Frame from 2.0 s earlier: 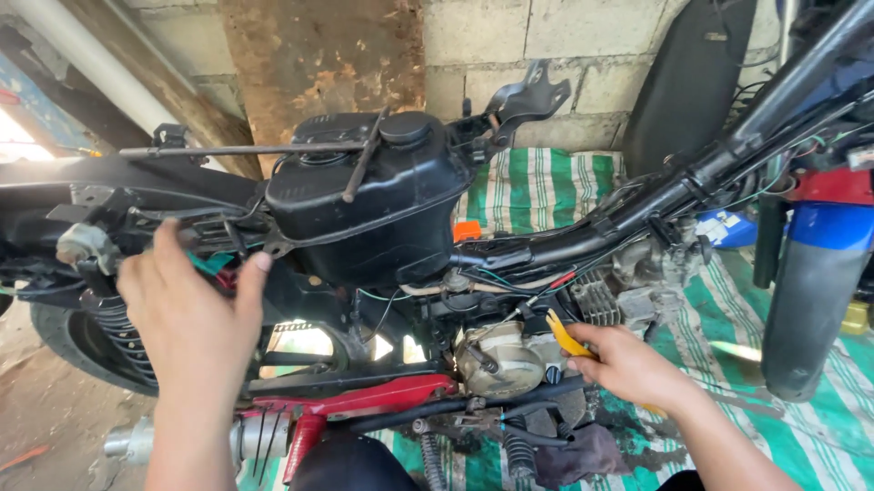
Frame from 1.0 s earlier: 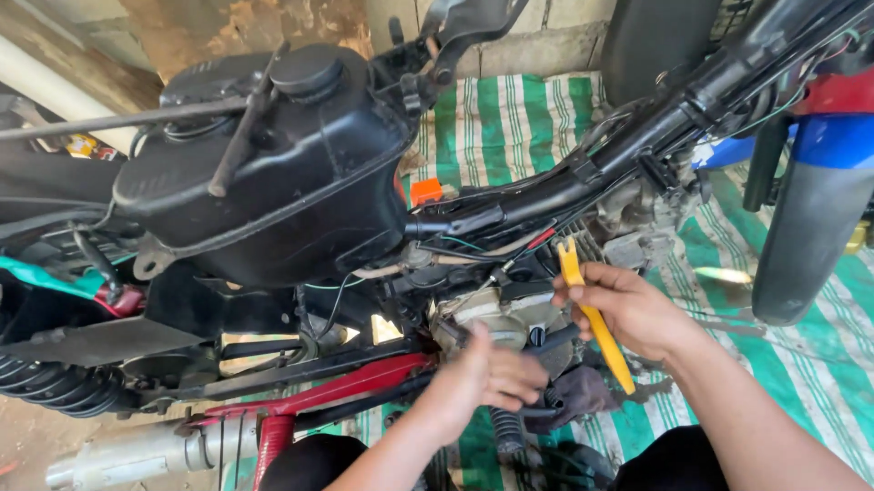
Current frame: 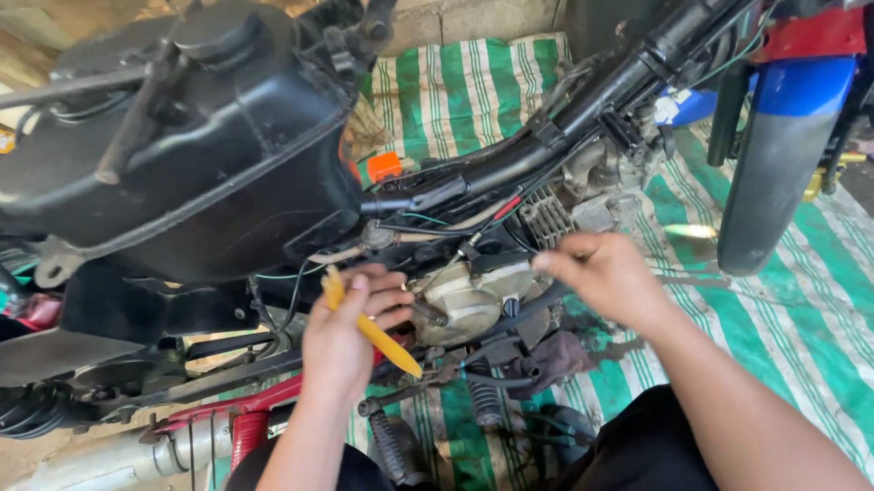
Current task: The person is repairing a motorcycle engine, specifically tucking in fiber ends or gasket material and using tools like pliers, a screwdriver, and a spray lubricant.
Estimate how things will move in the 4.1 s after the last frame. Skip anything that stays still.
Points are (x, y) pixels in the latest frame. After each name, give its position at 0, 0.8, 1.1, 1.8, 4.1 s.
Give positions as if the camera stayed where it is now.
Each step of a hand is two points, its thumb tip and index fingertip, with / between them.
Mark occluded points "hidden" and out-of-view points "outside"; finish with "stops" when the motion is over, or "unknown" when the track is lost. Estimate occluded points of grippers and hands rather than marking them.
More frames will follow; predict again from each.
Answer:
yellow plastic pry tool: (371, 327) (433, 345) (460, 362) (454, 394) (317, 451)
purple-gray rag: (553, 360) (553, 360) (557, 348) (597, 333) hidden
left hand: (364, 277)/(383, 268) (432, 303)/(469, 316) (465, 322)/(495, 342) (479, 328)/(500, 349) (362, 371)/(369, 359)
right hand: (538, 267)/(545, 277) (596, 356)/(605, 350) (531, 384)/(529, 369) (631, 314)/(637, 312) (534, 406)/(504, 381)

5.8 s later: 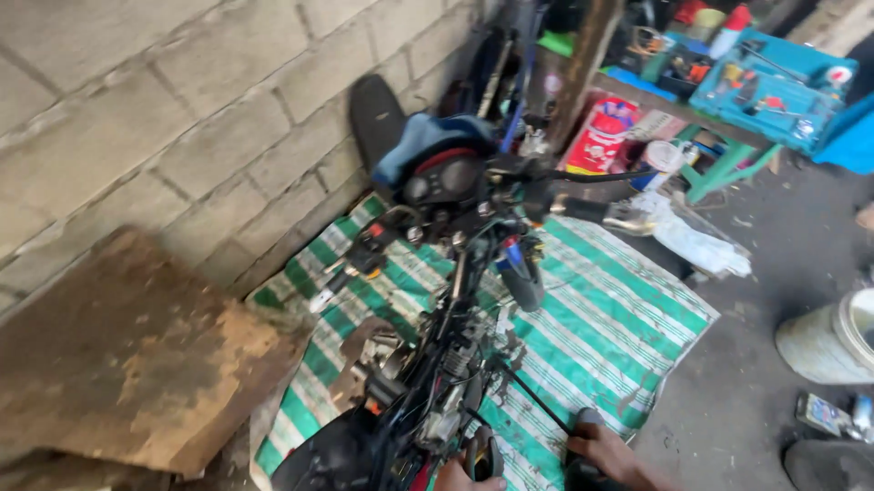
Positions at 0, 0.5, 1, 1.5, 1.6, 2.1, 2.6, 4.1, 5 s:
yellow plastic pry tool: hidden hidden (634, 254) (707, 157) (695, 160) (689, 161) (742, 133) (747, 137) (748, 109)
purple-gray rag: hidden hidden (620, 311) (677, 214) (681, 210) (709, 187) (739, 163) (751, 61) (751, 61)
dark-handled combination pliers: (482, 453) (594, 356) (642, 253) (713, 155) (702, 156) (697, 153) (753, 121) (738, 115) (787, 78)
black T-handle socket wrench: (538, 405) (623, 340) (731, 284) (774, 212) (785, 199) (792, 128) (775, 125) stops
left hand: (500, 471)/(481, 467) (621, 367)/(592, 364) (671, 252)/(641, 262) (742, 152)/(717, 165) (731, 153)/(704, 169) (724, 149)/(690, 160) (779, 116)/(755, 132) (749, 112)/(747, 121) (751, 81)/(747, 95)
right hand: (567, 442)/(569, 447) (665, 375)/(656, 375) (760, 296)/(753, 307) (789, 213)/(782, 215) (791, 195)/(785, 200) (800, 133)/(802, 134) (784, 127)/(788, 128) (800, 36)/(795, 44) (789, 61)/(781, 80)

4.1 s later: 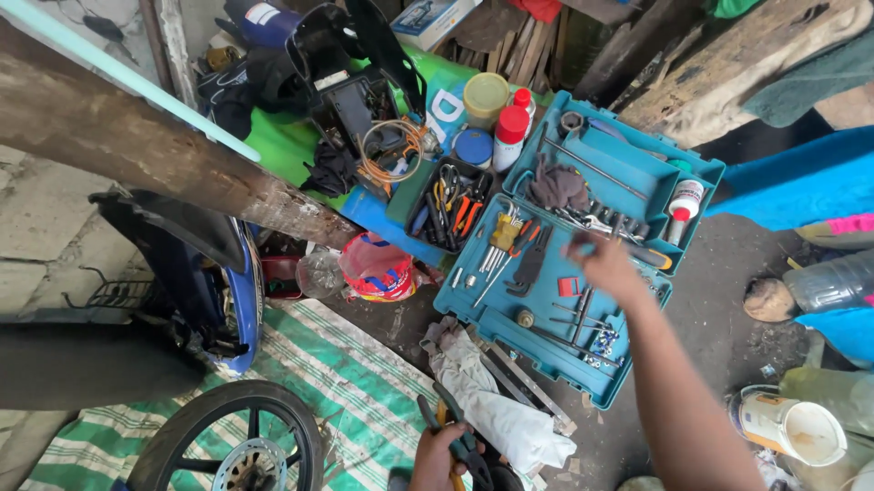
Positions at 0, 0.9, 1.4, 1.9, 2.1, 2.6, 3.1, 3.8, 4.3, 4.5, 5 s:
yellow plastic pry tool: (455, 475) (452, 430) (468, 432) (567, 325) (575, 286) (586, 215) (586, 215) hidden hidden hidden hidden
dark-handled combination pliers: (448, 423) (559, 296) (550, 268) (550, 268) (550, 268) (550, 268) (550, 268) hidden hidden hidden hidden
left hand: (465, 419)/(463, 430) (457, 375)/(468, 374) (467, 387)/(474, 382) (494, 377)/(490, 375) (450, 444)/(444, 453) (419, 425)/(435, 440) (431, 379)/(437, 369) outside outside outside outside
right hand: (562, 249)/(564, 248) (557, 275)/(563, 280) (552, 284)/(550, 286) (564, 307)/(563, 303) (574, 271)/(572, 276) (520, 303)/(508, 299) (389, 384)/(375, 362) outside outside outside outside

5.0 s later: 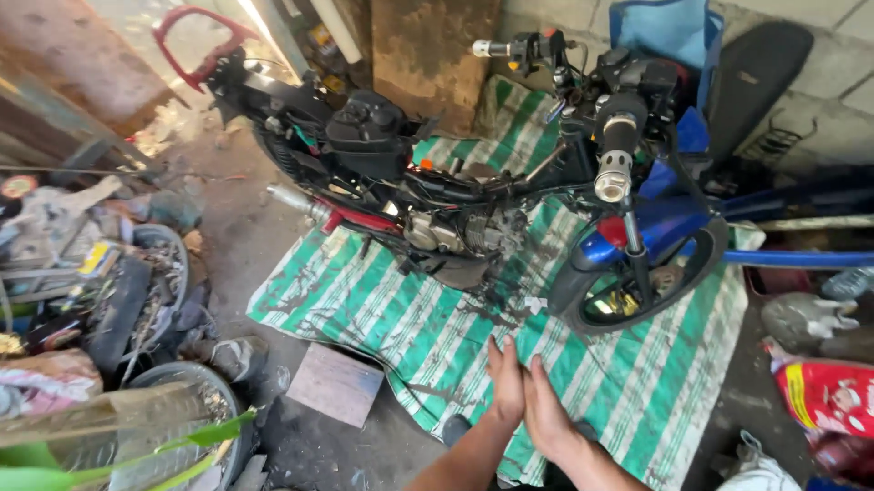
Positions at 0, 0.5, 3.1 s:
left hand: (505, 339)/(492, 338) (515, 342)/(506, 348) (416, 359)/(420, 369)
right hand: (528, 358)/(486, 347) (579, 356)/(548, 330) (441, 306)/(444, 308)

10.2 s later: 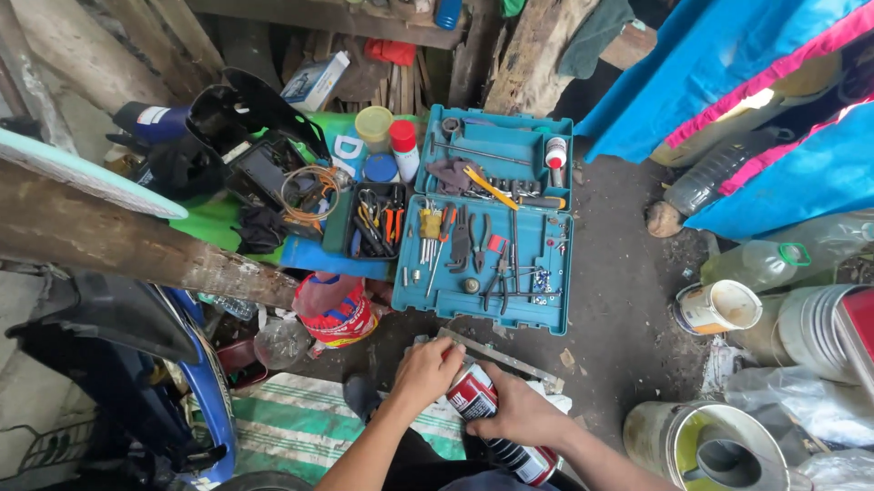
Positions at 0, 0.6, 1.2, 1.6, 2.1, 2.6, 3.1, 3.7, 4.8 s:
needle-nose pliers: (496, 282) (496, 282) (496, 282) (496, 282) (496, 282) (496, 282) (501, 277) (505, 334) (505, 361)
red lubricant spray can: (500, 424) (527, 412) (548, 415) (526, 375) (524, 384) (573, 410) (596, 427) (555, 378) (552, 399)
small red spray can cap: hidden (394, 313) (445, 285) stops
left hand: (463, 348)/(450, 365) (408, 314)/(394, 310) (454, 301)/(439, 291) (509, 366)/(501, 360) (502, 364)/(491, 355) (497, 331)/(497, 332) (490, 297)/(489, 292) (478, 353)/(485, 332) (484, 382)/(487, 357)
right hand: (467, 433)/(469, 387) (530, 396)/(512, 365) (559, 407)/(542, 386) (523, 377)/(521, 347) (526, 374)/(509, 342) (560, 391)/(580, 363) (574, 421)/(603, 365) (527, 372)/(542, 321) (521, 392)/(533, 333)

